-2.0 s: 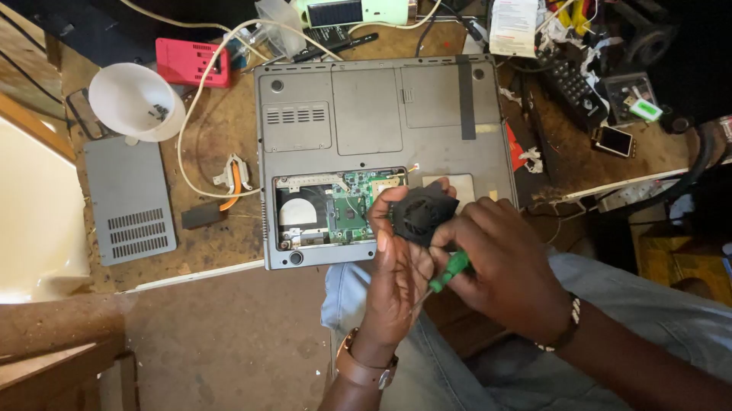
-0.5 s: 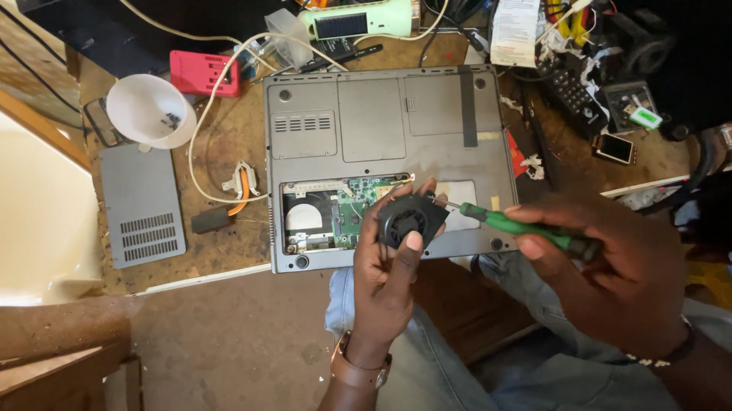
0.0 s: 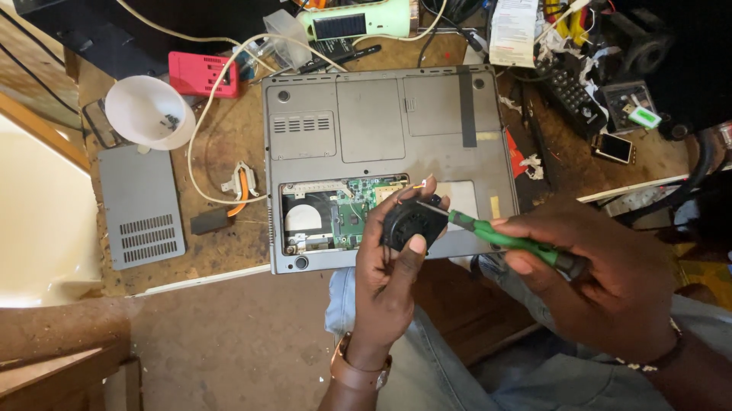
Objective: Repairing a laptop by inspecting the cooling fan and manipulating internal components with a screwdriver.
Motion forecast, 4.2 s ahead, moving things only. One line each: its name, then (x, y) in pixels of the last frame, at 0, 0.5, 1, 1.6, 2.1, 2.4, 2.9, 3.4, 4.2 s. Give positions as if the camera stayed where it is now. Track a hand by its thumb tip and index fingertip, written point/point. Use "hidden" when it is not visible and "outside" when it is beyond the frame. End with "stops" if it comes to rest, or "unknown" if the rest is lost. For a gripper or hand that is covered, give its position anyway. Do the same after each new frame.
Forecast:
green-handled screwdriver: (507, 239) (508, 238) (498, 233) (502, 228) (516, 223) stops
left hand: (419, 238)/(412, 190) (420, 237)/(413, 189) (421, 236)/(416, 191) (425, 237)/(426, 191) stops
right hand: (512, 254)/(501, 224) (514, 252)/(502, 226) (504, 248)/(499, 230) (510, 237)/(496, 210) (519, 235)/(501, 203) (524, 228)/(525, 177) (509, 245)/(503, 206) (519, 232)/(517, 203) (527, 228)/(505, 200)

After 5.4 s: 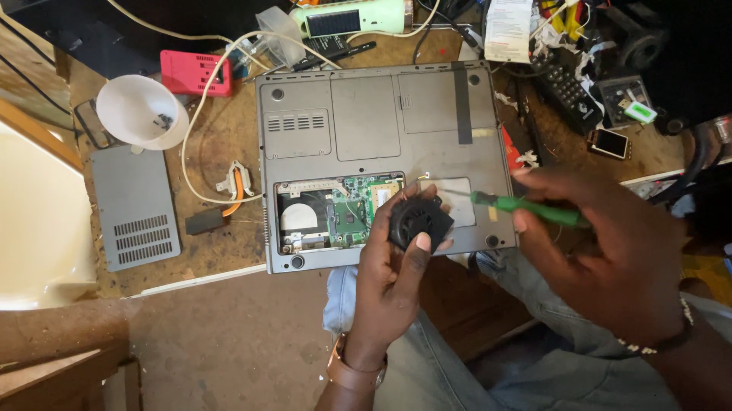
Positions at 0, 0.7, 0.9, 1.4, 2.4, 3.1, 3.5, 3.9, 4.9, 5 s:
black laptop cooling fan: (419, 224) (453, 251) (454, 251) (438, 253) (421, 231) (423, 232) (425, 232) stops
green-handled screwdriver: (520, 205) (520, 218) (522, 217) (575, 207) (492, 258) (495, 257) (493, 257) (491, 251) (503, 250) (501, 248)
black fan cover with round opening: (419, 224) (453, 251) (454, 251) (438, 253) (422, 231) (424, 232) (426, 232) stops
left hand: (424, 237)/(418, 188) (464, 260)/(458, 204) (463, 259)/(458, 201) (449, 258)/(446, 216) (431, 238)/(423, 190) (433, 238)/(426, 189) (436, 238)/(426, 194) (440, 238)/(433, 204) stops
right hand: (519, 215)/(523, 174) (507, 226)/(500, 195) (515, 226)/(505, 194) (565, 209)/(584, 161) (495, 277)/(501, 233) (496, 279)/(503, 233) (496, 273)/(499, 237) (512, 262)/(488, 233) (521, 259)/(504, 215) (509, 267)/(502, 215)

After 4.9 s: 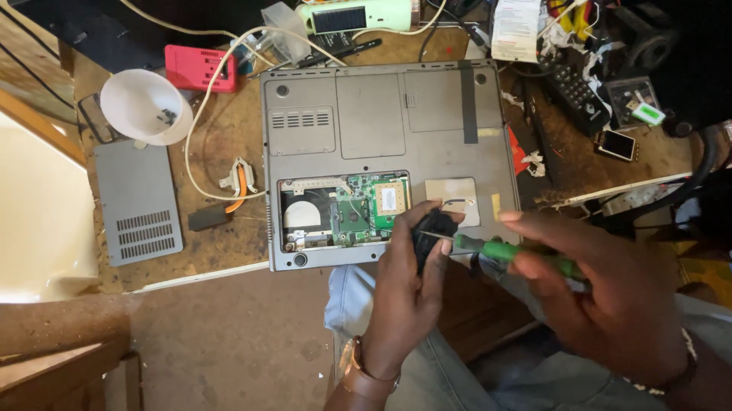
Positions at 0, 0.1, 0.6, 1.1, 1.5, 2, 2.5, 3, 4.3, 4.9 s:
black laptop cooling fan: (432, 236) (432, 235) (432, 236) (433, 234) (432, 237) (432, 240) (430, 240) (425, 240) (441, 254) (379, 225)
green-handled screwdriver: (507, 252) (504, 251) (501, 248) (501, 247) (500, 252) (501, 246) (500, 246) (545, 192) (572, 172) (489, 155)
black fan cover with round opening: (433, 236) (433, 235) (433, 236) (434, 234) (434, 237) (433, 240) (431, 240) (426, 240) (441, 254) (378, 225)
left hand: (443, 241)/(440, 205) (442, 240)/(437, 206) (444, 238)/(436, 205) (444, 238)/(435, 205) (443, 240)/(436, 205) (444, 241)/(435, 202) (440, 239)/(430, 195) (438, 240)/(420, 190) (446, 258)/(445, 199) (379, 229)/(359, 179)
right hand: (526, 262)/(508, 217) (512, 270)/(506, 217) (514, 261)/(513, 215) (515, 255)/(504, 219) (515, 265)/(498, 233) (504, 266)/(509, 207) (503, 266)/(510, 208) (538, 197)/(560, 147) (561, 176)/(572, 136) (486, 167)/(490, 142)

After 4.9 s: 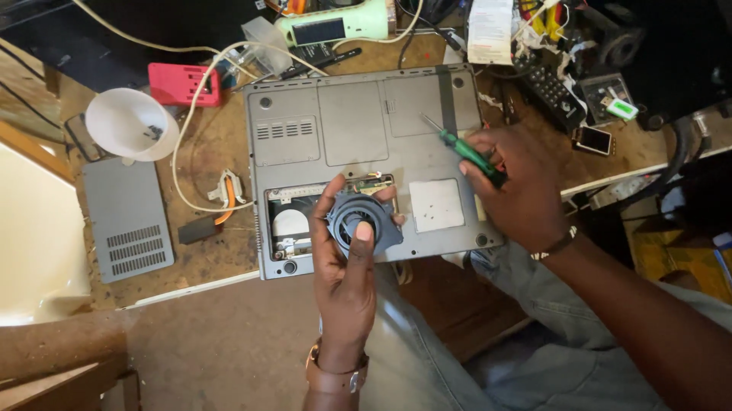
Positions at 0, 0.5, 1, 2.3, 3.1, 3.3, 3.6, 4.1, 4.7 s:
black laptop cooling fan: (361, 225) (384, 217) (387, 216) (416, 230) (413, 246) (415, 247) (416, 249) (423, 254) (427, 264)
black fan cover with round opening: (361, 225) (383, 217) (387, 216) (516, 125) (459, 139) (461, 136) (463, 126) stops
left hand: (360, 228)/(341, 182) (387, 226)/(369, 171) (408, 243)/(358, 172) (434, 266)/(403, 189) (415, 269)/(413, 198) (415, 270)/(415, 203) (394, 253)/(411, 206) (398, 255)/(418, 208) (401, 255)/(429, 219)
right hand: (465, 165)/(467, 141) (476, 285)/(466, 246) (563, 357)/(529, 316) (547, 136)/(555, 120) (484, 155)/(483, 122) (485, 157)/(485, 122) (500, 147)/(498, 111) (477, 230)/(458, 212) (481, 232)/(467, 218)

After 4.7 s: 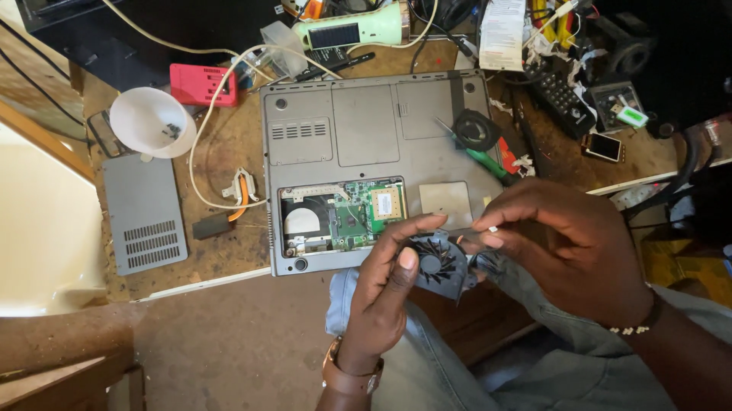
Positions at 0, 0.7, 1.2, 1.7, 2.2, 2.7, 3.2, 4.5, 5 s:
black laptop cooling fan: (436, 264) (474, 279) (462, 283) (451, 277) (456, 283) (441, 296) (444, 299) (473, 292) (479, 296)
left hand: (410, 254)/(438, 219) (477, 291)/(485, 254) (482, 299)/(471, 266) (476, 292)/(460, 267) (475, 299)/(467, 264) (435, 257)/(446, 264) (438, 259)/(445, 270) (449, 258)/(451, 271) (450, 259)/(444, 257)
right hand: (490, 233)/(476, 219) (492, 261)/(496, 248) (483, 264)/(491, 263) (481, 272)/(472, 258) (474, 268)/(481, 262) (455, 264)/(455, 262) (454, 267)/(457, 271) (485, 258)/(489, 262) (487, 260)/(482, 262)

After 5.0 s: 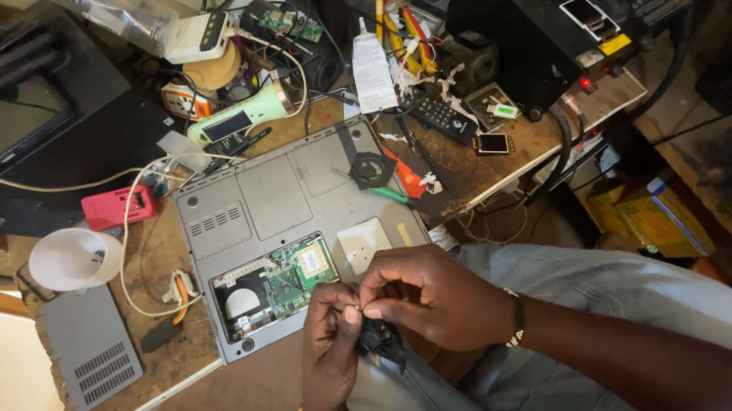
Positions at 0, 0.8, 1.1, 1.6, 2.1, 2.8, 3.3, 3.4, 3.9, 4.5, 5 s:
black laptop cooling fan: (380, 339) (380, 338) (378, 338) (376, 338) (376, 337) (368, 298) (365, 300) (364, 301) (363, 302) (356, 308) (342, 312)
left hand: (352, 310)/(354, 307) (356, 310)/(359, 310) (352, 307)/(359, 304) (351, 307)/(357, 298) (350, 306)/(356, 305) (371, 318)/(342, 273) (366, 321)/(346, 280) (365, 321)/(345, 279) (358, 322)/(343, 276) (330, 327)/(338, 271) (318, 320)/(331, 282)
right hand: (365, 309)/(367, 310) (362, 306)/(373, 307) (359, 305)/(370, 306) (358, 303)/(371, 308) (360, 309)/(373, 307) (382, 249)/(382, 249) (381, 252)/(380, 249) (380, 255)/(378, 254) (376, 257)/(376, 256) (376, 264)/(376, 257) (361, 296)/(353, 298)

